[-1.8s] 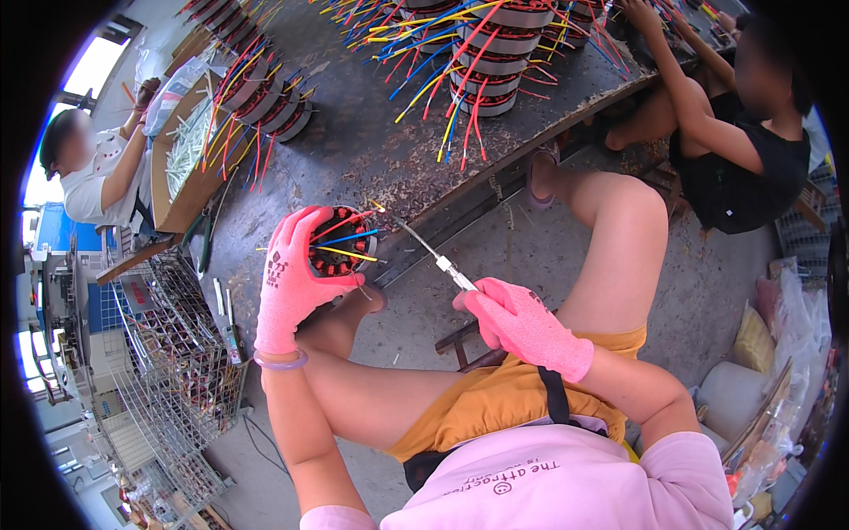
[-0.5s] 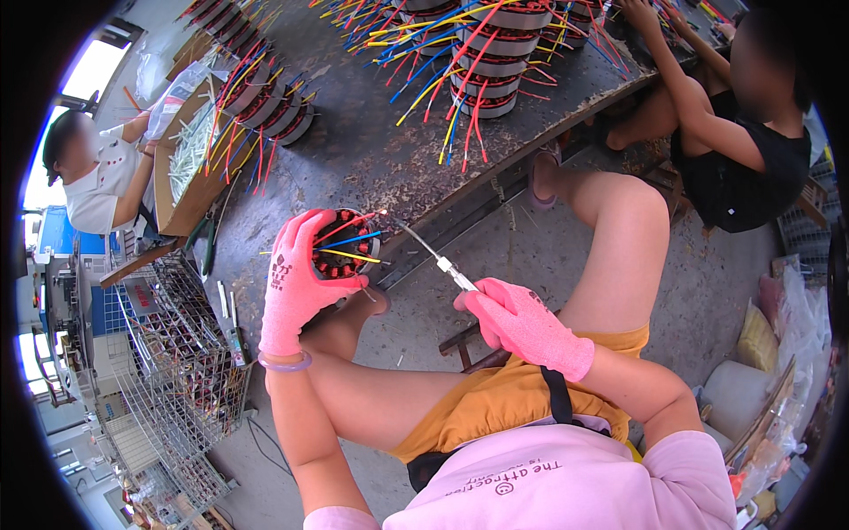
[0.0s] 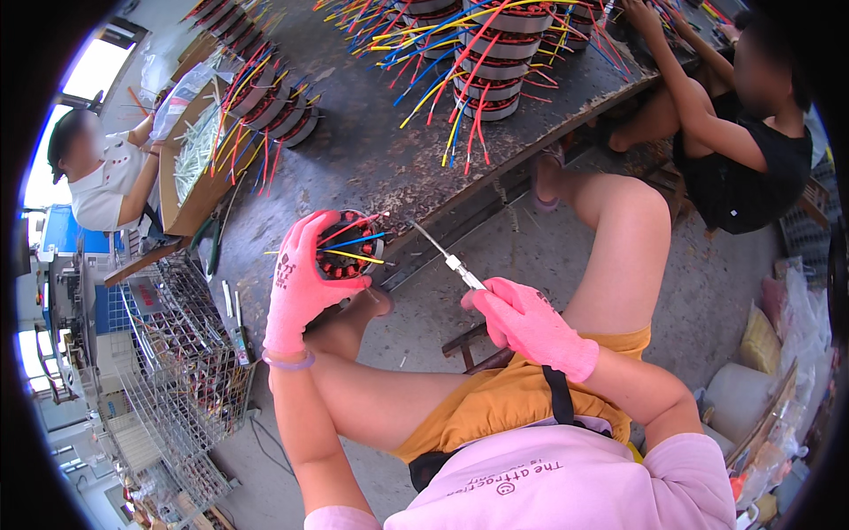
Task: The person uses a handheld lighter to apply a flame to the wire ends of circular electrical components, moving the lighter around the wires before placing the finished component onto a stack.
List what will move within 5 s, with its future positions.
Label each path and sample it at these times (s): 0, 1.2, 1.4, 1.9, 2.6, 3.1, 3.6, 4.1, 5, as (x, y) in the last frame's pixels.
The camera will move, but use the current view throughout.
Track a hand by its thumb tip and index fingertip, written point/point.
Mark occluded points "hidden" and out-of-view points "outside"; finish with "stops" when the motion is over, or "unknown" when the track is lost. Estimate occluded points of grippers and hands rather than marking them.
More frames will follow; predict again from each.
long-nozzle metal torch lighter: (455, 264) (524, 226) (527, 228) (613, 186) (536, 235) (453, 286) (445, 288) stops
round motor stator with colored wires: (348, 248) (231, 80) (223, 82) (228, 88) stops
round motor stator with colored wires: (513, 9) (513, 9) (513, 9) (488, 8) (329, 173) (330, 231) stops
left hand: (360, 281)/(333, 216) (246, 85)/(227, 70) (230, 89)/(212, 73) (509, 33)/outside (370, 206)/(293, 135) (348, 260)/(300, 199) stops
right hand: (476, 295)/(470, 309) (555, 272)/(529, 283) (560, 278)/(531, 287) (642, 247)/(599, 240) (574, 287)/(540, 291) (480, 314)/(475, 326) (472, 315)/(467, 326) stops

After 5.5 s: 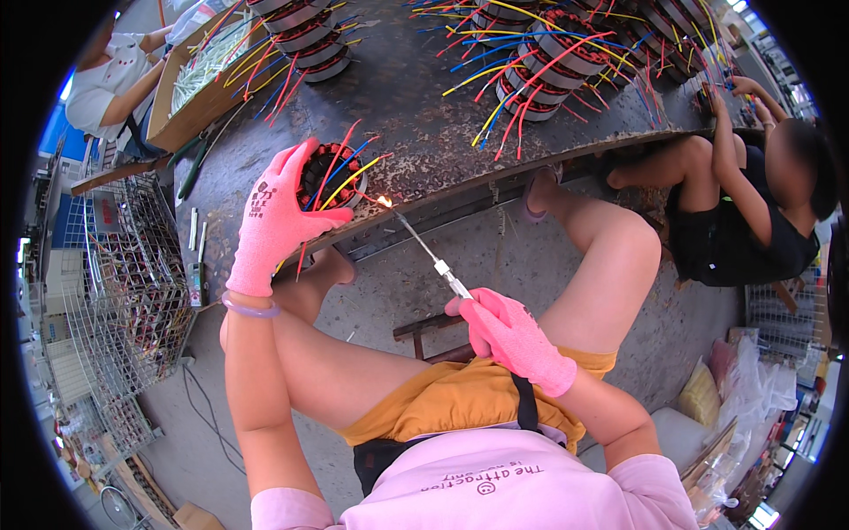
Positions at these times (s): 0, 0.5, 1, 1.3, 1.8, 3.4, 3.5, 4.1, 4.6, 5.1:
right hand: (468, 316)/(453, 318) (469, 309)/(455, 320) (466, 307)/(456, 323) (464, 306)/(456, 322) (463, 307)/(452, 320) (473, 298)/(459, 313) stops

